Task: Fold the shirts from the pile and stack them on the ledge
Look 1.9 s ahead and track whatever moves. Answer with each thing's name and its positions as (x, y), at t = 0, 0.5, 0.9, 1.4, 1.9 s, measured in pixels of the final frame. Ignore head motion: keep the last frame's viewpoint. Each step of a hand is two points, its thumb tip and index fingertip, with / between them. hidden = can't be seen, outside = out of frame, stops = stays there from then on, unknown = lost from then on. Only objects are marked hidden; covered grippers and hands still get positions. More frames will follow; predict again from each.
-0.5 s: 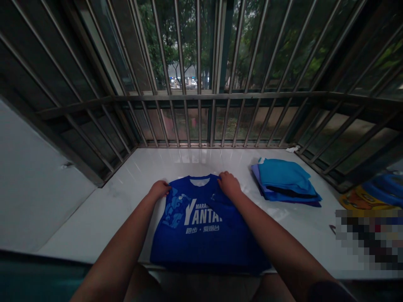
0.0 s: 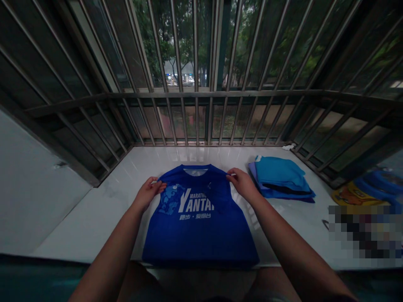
dark blue marathon shirt: (200, 215) (198, 233) (199, 230) (207, 203) (206, 209)
left hand: (165, 180)/(161, 183) (155, 215)/(157, 210) (165, 205)/(162, 201) (169, 181)/(169, 179) (166, 233)/(168, 222)
right hand: (227, 178)/(227, 177) (239, 216)/(234, 212) (229, 200)/(228, 197) (242, 180)/(239, 177) (245, 235)/(244, 224)

